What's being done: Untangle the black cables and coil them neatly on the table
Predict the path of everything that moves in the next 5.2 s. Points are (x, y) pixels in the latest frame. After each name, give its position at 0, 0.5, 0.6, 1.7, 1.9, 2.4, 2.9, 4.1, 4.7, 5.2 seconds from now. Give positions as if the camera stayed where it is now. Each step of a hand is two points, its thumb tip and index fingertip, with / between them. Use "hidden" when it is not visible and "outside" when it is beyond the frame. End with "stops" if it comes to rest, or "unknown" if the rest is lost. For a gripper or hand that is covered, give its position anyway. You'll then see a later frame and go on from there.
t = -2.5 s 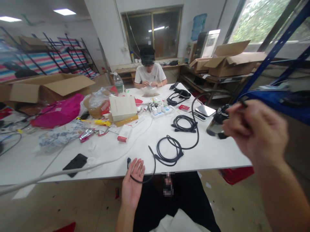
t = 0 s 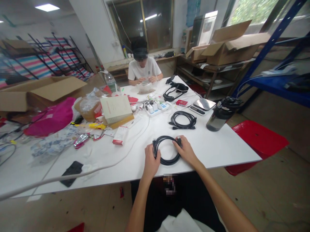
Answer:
black cable: (183, 121) (183, 121) (183, 121) (183, 121) (183, 121) (183, 121) (183, 121) hidden (182, 148) (200, 124)
left hand: (159, 151)/(157, 145) (172, 163)/(168, 148) (173, 163)/(167, 150) (157, 150)/(154, 143) (155, 150)/(153, 144) (154, 150)/(156, 146) (153, 149)/(153, 145) (150, 148)/(151, 147) (142, 154)/(156, 144) (112, 167)/(113, 160)

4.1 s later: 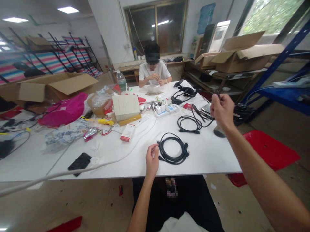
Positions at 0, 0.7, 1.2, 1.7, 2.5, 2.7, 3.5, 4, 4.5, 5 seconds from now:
black cable: hidden (197, 147) (211, 127) (219, 167) (168, 200) (177, 191) (172, 145) (174, 147) stops
left hand: (157, 147)/(158, 146) (155, 149)/(167, 142) (121, 161)/(123, 153) (143, 170)/(145, 166) (158, 177)/(168, 180) (163, 178)/(173, 189) (165, 141)/(163, 136) (165, 143)/(167, 136) (164, 143)/(167, 136) (163, 136)/(165, 137)

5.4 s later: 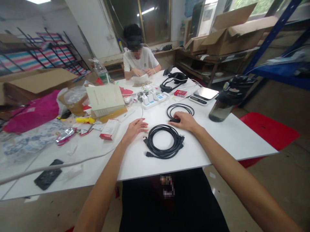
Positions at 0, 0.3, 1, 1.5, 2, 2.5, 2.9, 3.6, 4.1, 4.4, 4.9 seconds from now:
thin black cable: (180, 112) (181, 111) (169, 104) (144, 113) (148, 109) (160, 95) (161, 95) (150, 112) (160, 106) (161, 106) (158, 109)
left hand: (144, 120)/(145, 120) (138, 118)/(140, 118) (139, 118)/(140, 118) (133, 114)/(141, 117) (142, 121)/(143, 118) (142, 122)/(143, 119) (142, 122)/(142, 119) (141, 121)/(142, 119) (141, 121)/(143, 118) (143, 117)/(148, 117) (149, 111)/(152, 110)
right hand: (169, 123)/(175, 120) (170, 120)/(176, 119) (165, 106)/(170, 106) (139, 117)/(146, 116) (143, 101)/(150, 103) (167, 63)/(163, 69) (176, 48)/(172, 57) (150, 126)/(151, 120) (158, 112)/(161, 114) (156, 116)/(159, 116) (157, 120)/(153, 116)

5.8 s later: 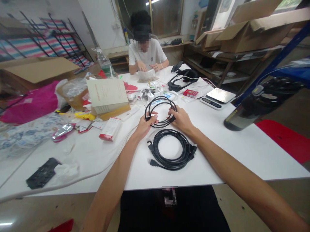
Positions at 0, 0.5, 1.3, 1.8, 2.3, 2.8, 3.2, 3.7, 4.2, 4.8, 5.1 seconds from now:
black cable: (171, 150) (171, 150) (171, 150) (171, 150) (171, 150) (171, 150) (171, 150) (172, 150) (164, 135) stops
black cable: (171, 148) (171, 148) (171, 148) (171, 148) (171, 148) (171, 148) (171, 148) (172, 148) (164, 133) stops
thin black cable: (160, 112) (158, 111) (158, 112) (156, 112) (158, 113) (161, 113) (170, 104) (173, 101) (176, 93) (161, 123) (161, 123)
left hand: (158, 116)/(157, 114) (154, 112)/(152, 113) (149, 109)/(150, 115) (147, 108)/(148, 115) (154, 112)/(153, 117) (158, 115)/(156, 113) (164, 123)/(161, 116) (169, 138)/(174, 129) (160, 127)/(161, 119) (154, 114)/(154, 115) (147, 109)/(155, 113)
right hand: (170, 118)/(168, 115) (175, 119)/(166, 112) (173, 116)/(173, 108) (164, 115)/(168, 109) (164, 116)/(165, 114) (169, 108)/(170, 113) (180, 101)/(178, 107) (183, 99)/(181, 104) (185, 93)/(184, 100) (168, 117)/(167, 119) (170, 116)/(168, 119)

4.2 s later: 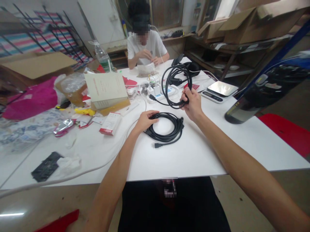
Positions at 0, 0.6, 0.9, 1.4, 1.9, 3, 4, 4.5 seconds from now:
thin black cable: (176, 86) (161, 117) (161, 117) (163, 122) (163, 124) (161, 123) (166, 124) (167, 127)
left hand: (160, 121)/(160, 113) (153, 108)/(154, 109) (147, 102)/(155, 107) (157, 112)/(157, 109) (157, 117)/(157, 110) (156, 116)/(156, 109) (159, 116)/(160, 111) (150, 106)/(153, 106)
right hand: (185, 85)/(184, 92) (167, 111)/(166, 112) (170, 110)/(167, 113) (169, 108)/(171, 110) (159, 125)/(164, 117) (164, 140)/(169, 132) (181, 110)/(178, 116) (194, 99)/(189, 112)

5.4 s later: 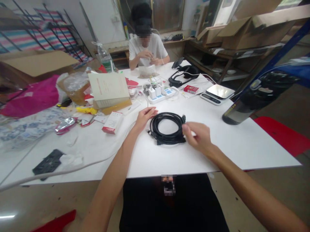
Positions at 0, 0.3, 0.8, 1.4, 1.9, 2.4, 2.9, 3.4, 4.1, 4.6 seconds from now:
black cable: (167, 129) (167, 129) (167, 129) (167, 129) (169, 127) (169, 128) (181, 128) (176, 126) (184, 105) (187, 106)
black cable: (167, 128) (167, 128) (167, 128) (167, 128) (169, 127) (169, 127) (181, 127) (176, 125) (184, 105) (187, 106)
thin black cable: (167, 126) (167, 126) (167, 126) (167, 126) (168, 126) (169, 126) (180, 127) (175, 123) (184, 104) (187, 103)
left hand: (155, 109)/(156, 108) (159, 112)/(159, 111) (161, 115)/(160, 113) (162, 117)/(162, 113) (163, 120)/(162, 113) (162, 124)/(164, 113) (169, 114)/(169, 111) (154, 107)/(155, 107) (157, 110)/(157, 109) (157, 110)/(157, 109)
right hand: (182, 129)/(186, 137) (164, 200)/(164, 200) (171, 186)/(168, 181) (170, 193)/(169, 192) (171, 194)/(168, 194) (171, 194)/(168, 194) (183, 190)/(180, 193) (175, 143)/(182, 133) (175, 118)/(185, 115) (182, 111)/(185, 113)

